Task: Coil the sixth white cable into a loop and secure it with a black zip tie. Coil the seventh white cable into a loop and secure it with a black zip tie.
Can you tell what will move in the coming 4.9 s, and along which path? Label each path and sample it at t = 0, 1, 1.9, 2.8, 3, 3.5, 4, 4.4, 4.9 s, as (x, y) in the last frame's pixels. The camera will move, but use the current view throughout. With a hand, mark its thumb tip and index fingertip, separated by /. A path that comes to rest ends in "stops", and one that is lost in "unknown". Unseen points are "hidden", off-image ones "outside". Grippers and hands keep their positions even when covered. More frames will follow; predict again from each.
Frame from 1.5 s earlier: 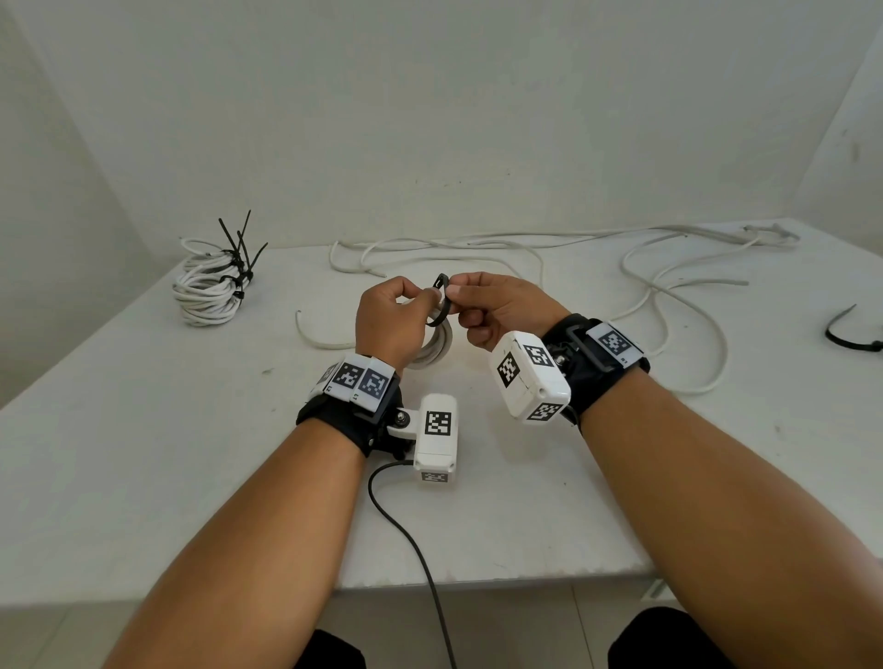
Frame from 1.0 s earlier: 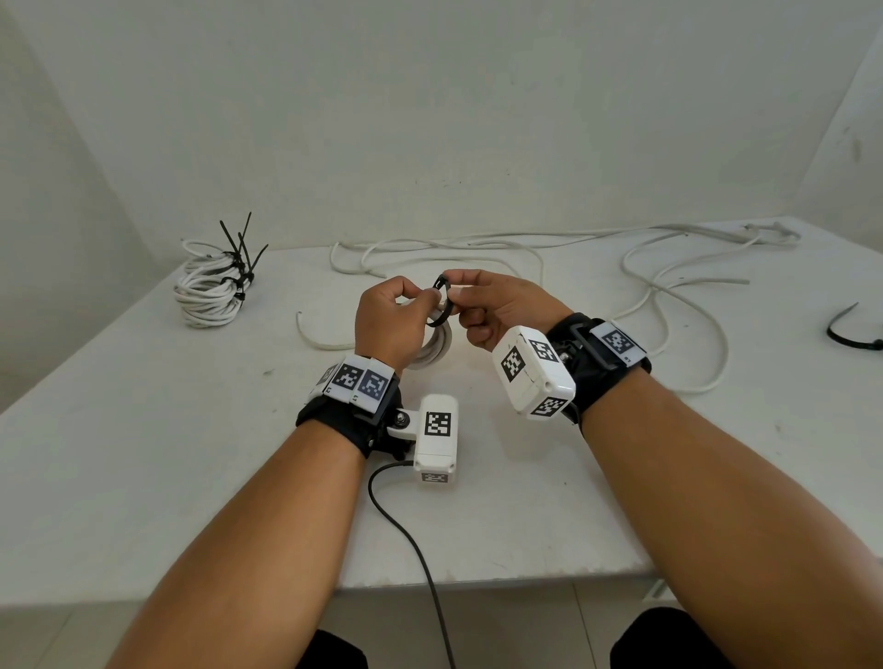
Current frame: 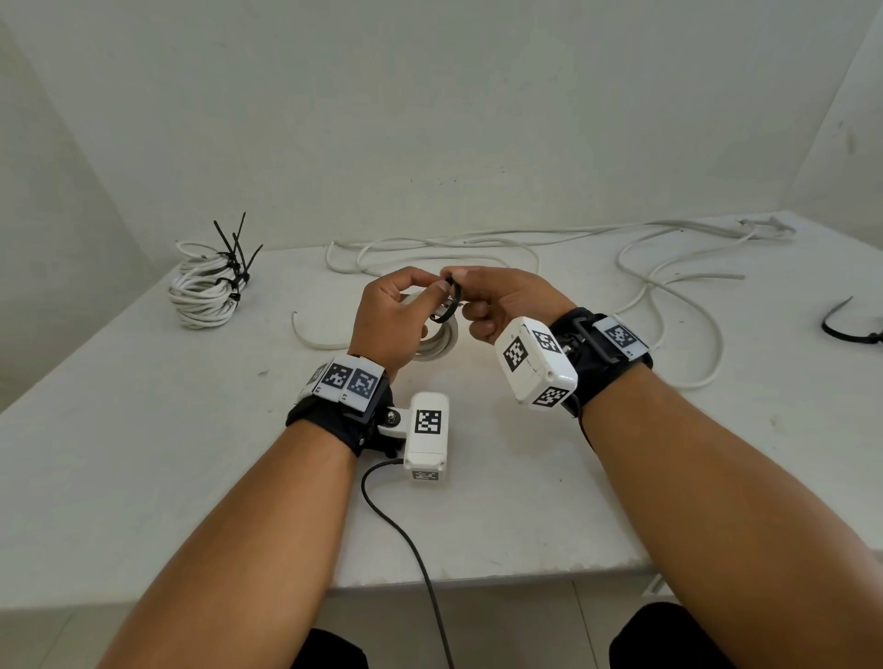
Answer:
white cable: (443, 339) (458, 355) (450, 345) (188, 324) (193, 338) (188, 340) (183, 341) stops
black zip tie: (451, 299) (463, 298) (445, 300) (173, 307) (184, 314) (187, 312) (190, 309) stops
white cable: (618, 309) (618, 309) (618, 309) (618, 309) (618, 309) (618, 309) (526, 308) (531, 311) (423, 218)
left hand: (445, 281)/(449, 290) (459, 282)/(466, 306) (438, 280)/(439, 308) (195, 336)/(192, 326) (203, 342)/(201, 335) (248, 313)/(271, 311) (327, 340)/(329, 341) (364, 240)/(379, 242) (413, 236)/(430, 245)
right hand: (458, 278)/(447, 280) (473, 269)/(461, 290) (460, 286)/(455, 304) (364, 420)/(435, 344) (368, 420)/(435, 348) (373, 422)/(438, 346) (381, 403)/(437, 339) (429, 287)/(455, 241) (447, 249)/(441, 235)

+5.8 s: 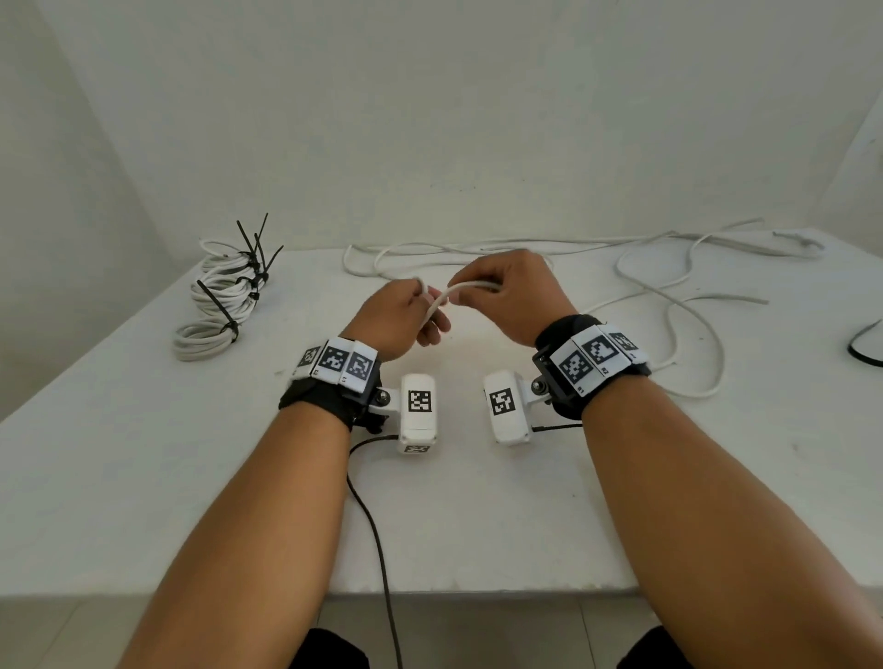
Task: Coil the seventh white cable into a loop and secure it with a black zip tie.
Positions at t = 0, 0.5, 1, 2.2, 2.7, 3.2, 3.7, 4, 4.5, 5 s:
white cable: (453, 288) (460, 277) (430, 291) (445, 294) (423, 308) (438, 317) (440, 286) (416, 298) (416, 302) (445, 307)
left hand: (420, 297)/(440, 307) (449, 278)/(450, 310) (425, 261)/(432, 254) (431, 272)/(430, 304) (396, 256)/(401, 254) (432, 307)/(441, 333) (420, 260)/(424, 295) (399, 259)/(406, 251) (416, 317)/(427, 320) (437, 282)/(417, 315)
right hand: (451, 291)/(451, 291) (461, 273)/(464, 270) (453, 302)/(446, 341) (460, 275)/(455, 307) (439, 342)/(427, 346) (440, 323)/(454, 315) (463, 274)/(457, 294) (445, 309)/(434, 330) (427, 348)/(424, 357) (465, 278)/(469, 279)

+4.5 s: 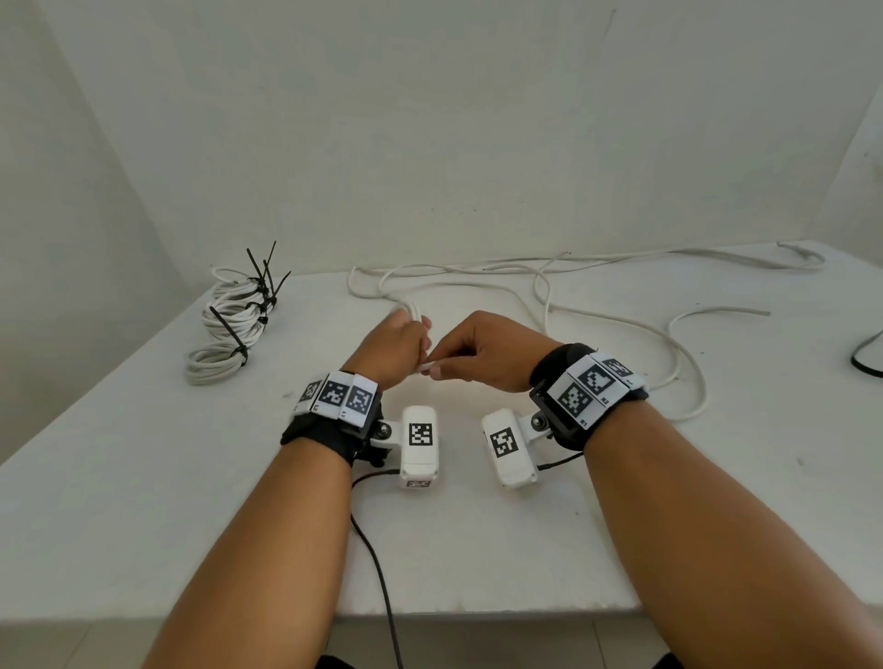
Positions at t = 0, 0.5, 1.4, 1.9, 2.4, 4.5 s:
white cable: (418, 324) (445, 328) (449, 313) (435, 305) (444, 348) (615, 363)
left hand: (419, 338)/(429, 341) (437, 305)/(418, 337) (432, 285)/(416, 323) (410, 274)/(390, 316) (416, 319)/(433, 301) (609, 318)/(588, 339)
right hand: (429, 369)/(426, 377) (464, 300)/(468, 300) (455, 312)/(458, 339) (446, 296)/(435, 331) (460, 324)/(468, 349) (866, 363)/(875, 358)

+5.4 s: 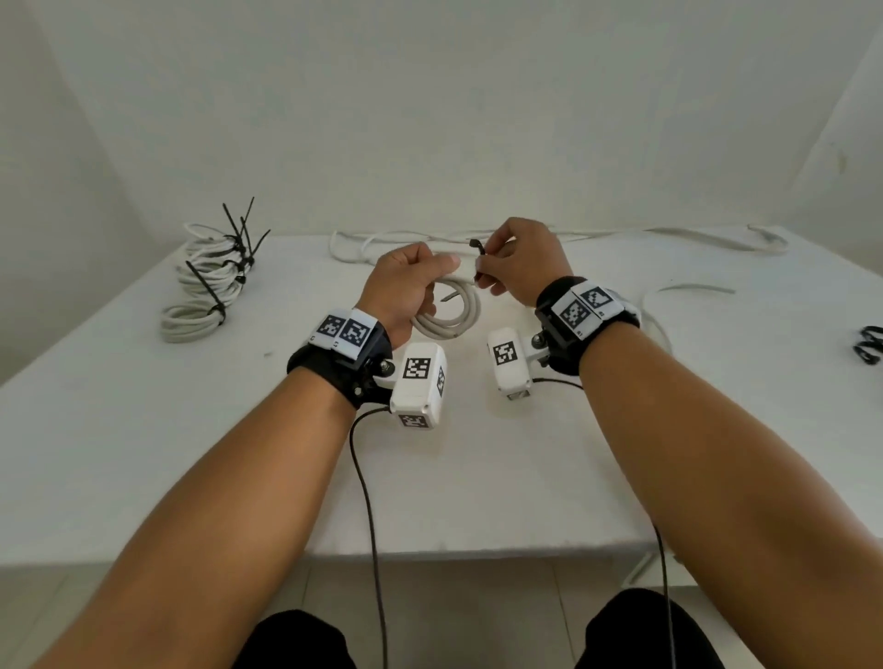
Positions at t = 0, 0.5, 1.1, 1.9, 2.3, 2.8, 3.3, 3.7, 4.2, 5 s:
white cable: (447, 306) (440, 323) (428, 312) (434, 315) (434, 317) (435, 323) (437, 324) (434, 325) (449, 326) (435, 314)
black zip tie: (477, 255) (442, 293) (414, 297) (442, 268) (440, 288) (442, 292) (452, 293) (439, 294) (463, 280) (443, 283)
left hand: (454, 265)/(422, 277) (447, 282)/(450, 281) (424, 278)/(427, 278) (430, 272)/(429, 285) (429, 276)/(431, 285) (434, 286)/(436, 288) (445, 285)/(446, 287) (439, 283)/(441, 291) (446, 274)/(454, 298) (414, 270)/(434, 286)
right hand: (481, 264)/(489, 257) (461, 291)/(454, 289) (415, 341)/(414, 315) (451, 254)/(448, 271) (448, 286)/(446, 297) (450, 287)/(445, 300) (452, 283)/(446, 296) (445, 267)/(444, 293) (481, 247)/(473, 265) (447, 281)/(438, 293)

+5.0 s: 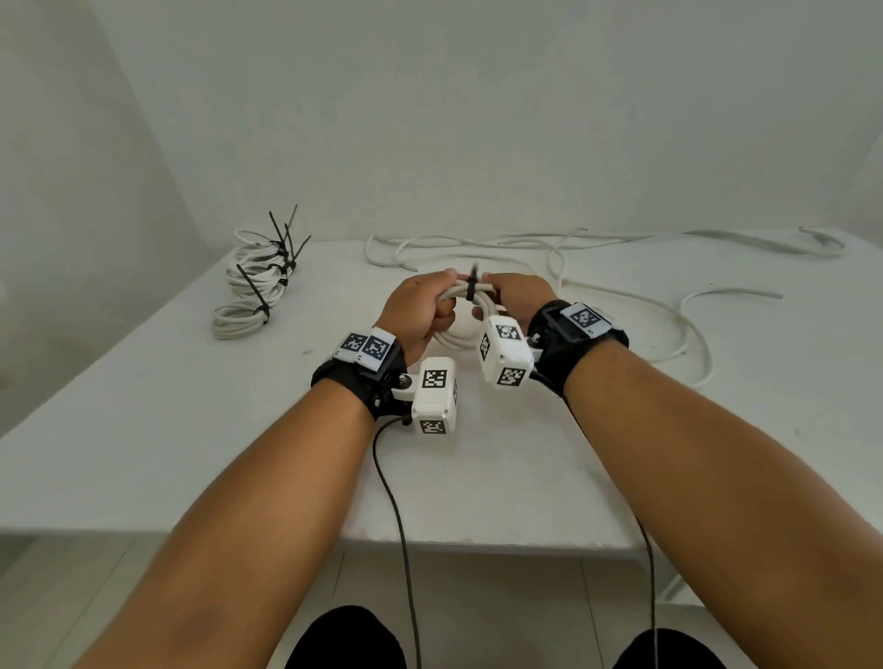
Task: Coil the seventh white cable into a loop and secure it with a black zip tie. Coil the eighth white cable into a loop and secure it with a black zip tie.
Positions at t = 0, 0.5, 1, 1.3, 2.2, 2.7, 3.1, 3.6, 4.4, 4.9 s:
white cable: (464, 314) (242, 263) (249, 281) (247, 285) (220, 298) stops
black zip tie: (472, 284) (201, 227) (249, 258) (246, 284) (217, 259) stops
white cable: (561, 263) (561, 263) (561, 263) (561, 263) (561, 263) (555, 254) (554, 255) (517, 256) (454, 259) (431, 262)
left hand: (444, 271)/(464, 287) (235, 259)/(247, 266) (246, 304)/(240, 296) (241, 300)/(245, 299) (367, 259)/(374, 260) (391, 273)/(394, 265) (397, 261)/(394, 265) (411, 223)/(425, 216) (432, 258)/(442, 297) (431, 253)/(456, 248)
right hand: (477, 281)/(467, 294) (401, 347)/(438, 305) (405, 354)/(440, 309) (407, 355)/(440, 309) (413, 364)/(445, 303) (416, 362)/(444, 301) (417, 361)/(444, 301) (421, 341)/(442, 308) (476, 253)/(473, 259) (453, 280)/(452, 306)

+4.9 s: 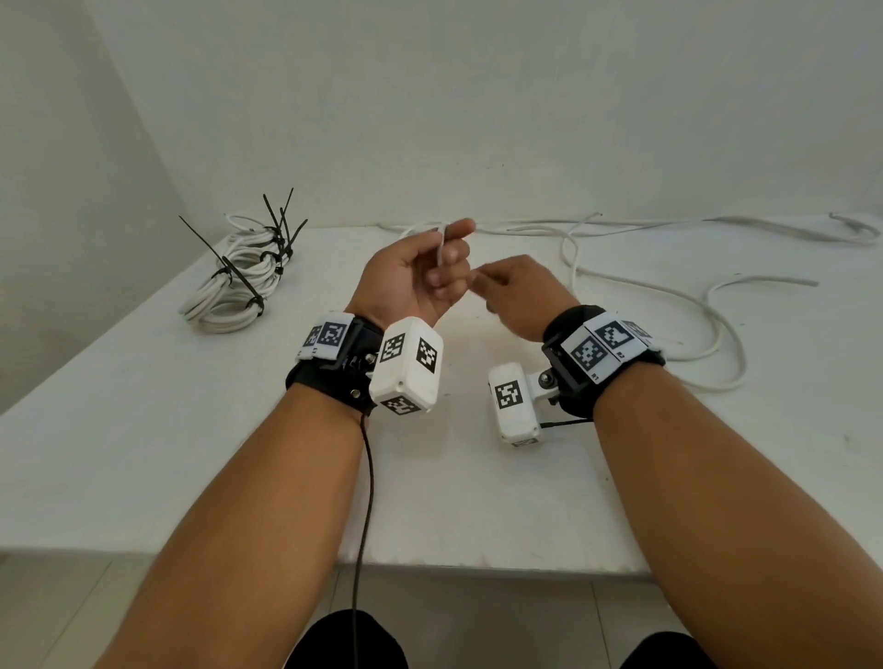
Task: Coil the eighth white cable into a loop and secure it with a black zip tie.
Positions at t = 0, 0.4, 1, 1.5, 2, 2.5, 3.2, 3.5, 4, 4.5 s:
white cable: (441, 251) (432, 286) (476, 273) (470, 254) (425, 266) (459, 301) (446, 255) (438, 265) (461, 280) (468, 306)
left hand: (444, 240)/(471, 235) (415, 228)/(427, 225) (459, 276)/(482, 301) (468, 248)/(505, 257) (396, 231)/(409, 220) (461, 290)/(481, 306) (432, 235)/(457, 225) (425, 242)/(443, 233) (461, 281)/(477, 292) (468, 276)/(495, 306)
right hand: (466, 271)/(466, 299) (445, 305)/(446, 319) (470, 277)/(506, 275) (493, 236)/(495, 284) (451, 310)/(452, 335) (469, 283)/(482, 315) (475, 269)/(457, 296) (451, 316)/(443, 313) (457, 337)/(467, 345) (478, 267)/(493, 271)

